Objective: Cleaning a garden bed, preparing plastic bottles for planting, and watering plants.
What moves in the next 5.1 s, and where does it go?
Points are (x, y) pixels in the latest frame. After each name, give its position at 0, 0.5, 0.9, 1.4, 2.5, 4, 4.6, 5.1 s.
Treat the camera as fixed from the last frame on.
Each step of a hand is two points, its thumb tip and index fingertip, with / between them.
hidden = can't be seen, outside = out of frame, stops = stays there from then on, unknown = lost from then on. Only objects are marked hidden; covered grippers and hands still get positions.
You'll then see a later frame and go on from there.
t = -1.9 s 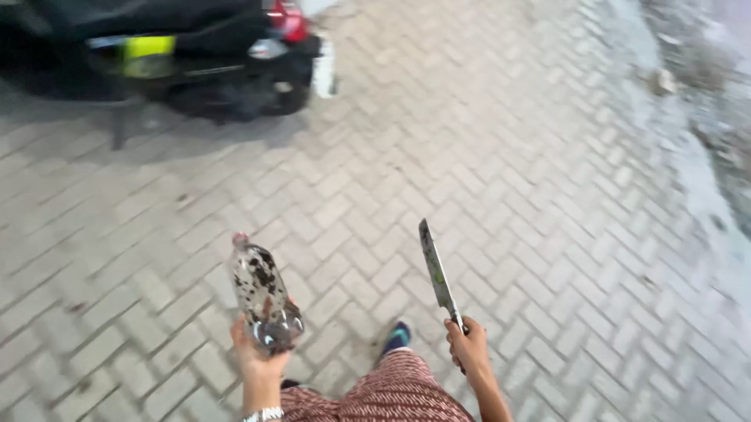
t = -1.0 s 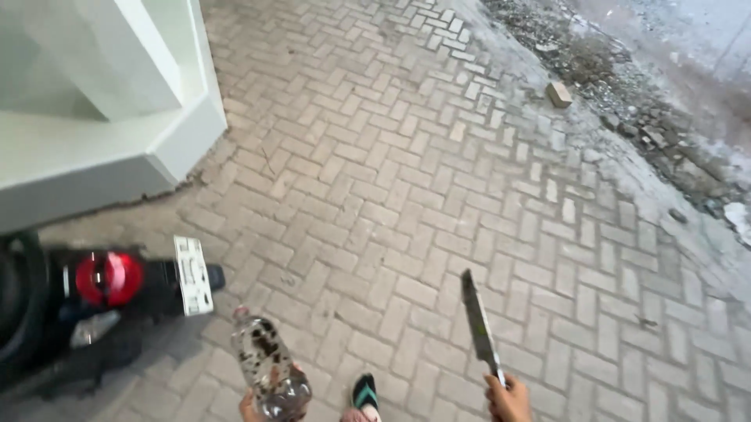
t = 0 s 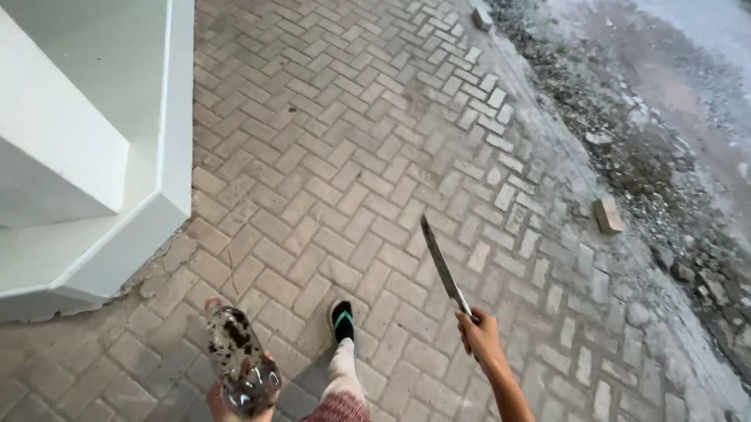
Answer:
clear plastic bottle with red neck ring: (241, 359) (260, 109) (281, 7) outside outside outside outside outside
large knife with black handle: (447, 275) (459, 180) (421, 47) outside outside outside outside outside
left hand: (220, 363)/(248, 340) (244, 119)/(265, 121) (266, 15)/(285, 20) outside outside outside outside outside
right hand: (458, 312)/(458, 322) (457, 203)/(455, 214) (422, 70)/(423, 76) outside outside outside outside outside

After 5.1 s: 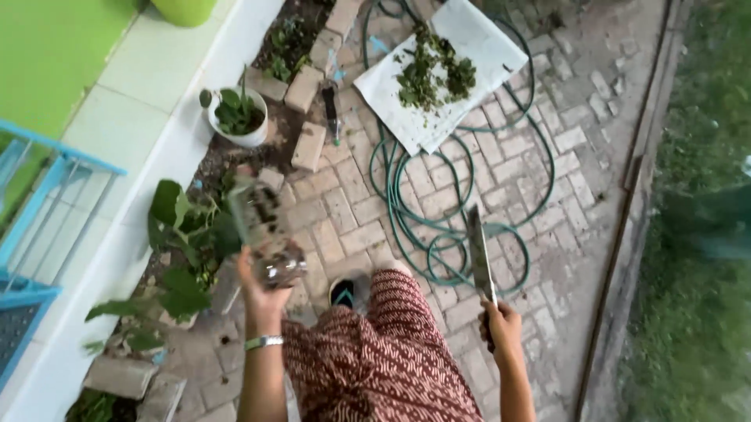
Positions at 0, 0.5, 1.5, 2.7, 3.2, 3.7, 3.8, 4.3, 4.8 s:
clear plastic bottle with red neck ring: (264, 227) (315, 109) (357, 115) stops
large knife with black handle: (482, 265) (454, 109) (355, 56) (341, 63) stops
handful of chopped green leaves: (458, 77) (458, 77) (458, 77) (458, 77) (456, 67) (417, 81) (416, 78) (417, 97) (446, 98)
left hand: (244, 246)/(269, 241) (305, 121)/(317, 122) (348, 119)/(351, 123) unknown
right hand: (485, 298)/(480, 305) (471, 139)/(474, 150) (369, 73)/(372, 68) (455, 94)/(472, 87) (440, 77)/(454, 68) (408, 89)/(423, 76) (410, 89)/(421, 78) (419, 104)/(424, 92) (447, 92)/(452, 89)

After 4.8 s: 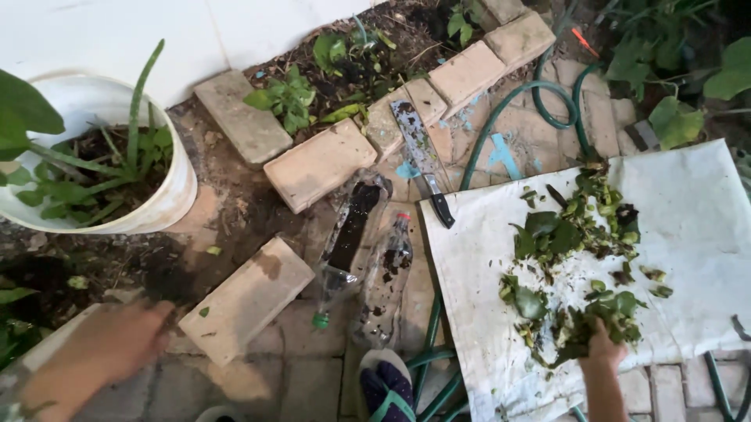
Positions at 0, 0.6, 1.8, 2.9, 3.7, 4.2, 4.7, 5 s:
handful of chopped green leaves: (593, 326) (578, 260) (313, 73) (285, 79) (296, 106) (281, 80) stops
left hand: (160, 338)/(157, 313) (181, 358)/(197, 327) (280, 158)/(273, 127) (282, 108)/(272, 53) (288, 120)/(287, 106) (280, 130)/(276, 105) (291, 142)/(283, 116) (347, 177)/(350, 152)
right hand: (597, 313)/(607, 311) (595, 235)/(585, 236) (309, 75)/(317, 59) (297, 96)/(285, 71) (322, 132)/(318, 127) (318, 129)/(313, 129) (354, 100)/(351, 96) (536, 149)/(541, 143)

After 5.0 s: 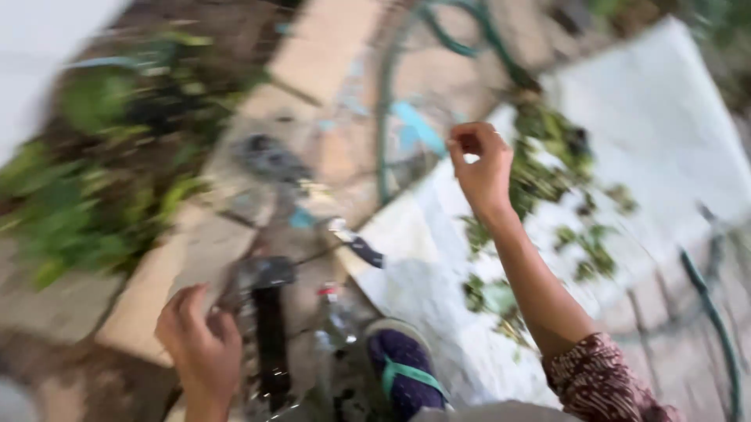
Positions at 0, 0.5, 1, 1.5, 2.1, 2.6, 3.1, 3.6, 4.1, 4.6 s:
handful of chopped green leaves: (502, 200) (502, 200) (565, 144) (529, 184) (540, 238) (497, 68) outside outside outside outside
left hand: (218, 311)/(201, 284) (309, 294)/(308, 271) (274, 330)/(268, 300) (304, 316)/(300, 287) (213, 297)/(195, 275) (160, 273)/(120, 270) (166, 284)/(131, 280) (170, 285)/(137, 287) (163, 280)/(137, 284) (157, 281)/(128, 282)
right hand: (451, 145)/(455, 137) (469, 244)/(499, 208) (513, 166)/(536, 139) (493, 210)/(518, 186) (535, 241)/(545, 232) (519, 81)/(513, 68) outside outside outside outside

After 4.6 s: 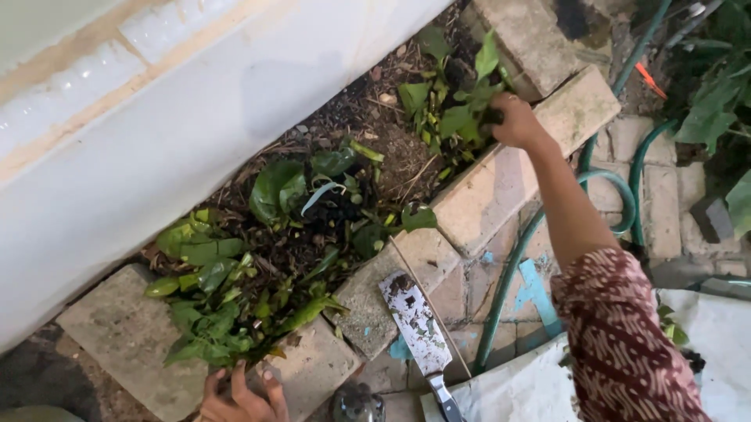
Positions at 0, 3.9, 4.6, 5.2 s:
handful of chopped green leaves: (469, 115) hidden hidden (450, 87)
handful of chopped stems and dark leaf scraps: hidden outside outside (634, 398)
left hand: (261, 371)/(237, 364) outside outside (246, 366)/(218, 370)
right hand: (492, 126)/(492, 107) outside outside (640, 393)/(637, 376)

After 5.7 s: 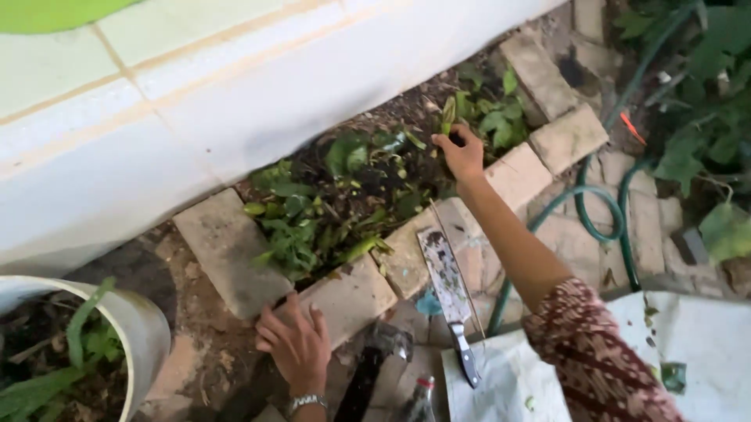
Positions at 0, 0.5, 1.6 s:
handful of chopped stems and dark leaf scraps: (452, 127) (409, 125) (424, 135)
right hand: (436, 139)/(442, 138) (410, 128)/(422, 104) (425, 144)/(431, 121)

